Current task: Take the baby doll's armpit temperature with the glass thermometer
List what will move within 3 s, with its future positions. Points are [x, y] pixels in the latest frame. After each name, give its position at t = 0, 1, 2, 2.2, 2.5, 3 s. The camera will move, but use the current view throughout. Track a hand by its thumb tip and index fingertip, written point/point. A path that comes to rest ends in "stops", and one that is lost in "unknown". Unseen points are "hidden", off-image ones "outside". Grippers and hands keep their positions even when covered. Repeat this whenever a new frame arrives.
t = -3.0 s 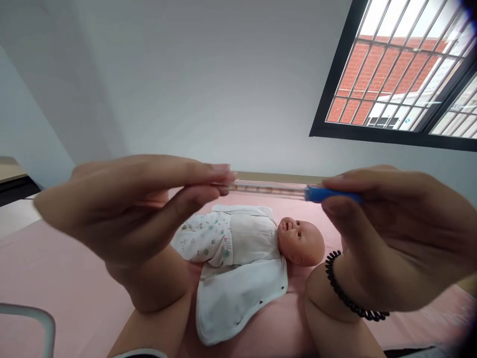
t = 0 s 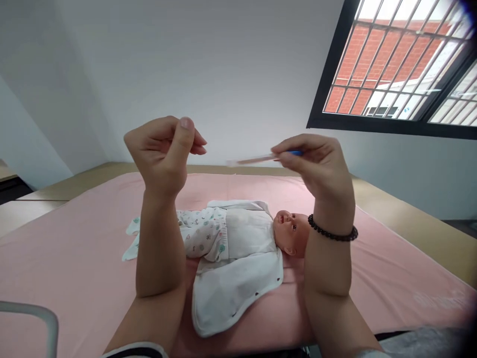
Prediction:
glass thermometer with blue end: [265, 158] [333, 156] [290, 202] [284, 208] stops
left hand: [196, 116]/[206, 143] [167, 115]/[186, 137] [200, 124]/[206, 149] [233, 149]/[229, 161] [225, 193]/[217, 194] [219, 198]/[218, 186]
right hand: [285, 155]/[279, 153] [333, 160]/[335, 156] unknown

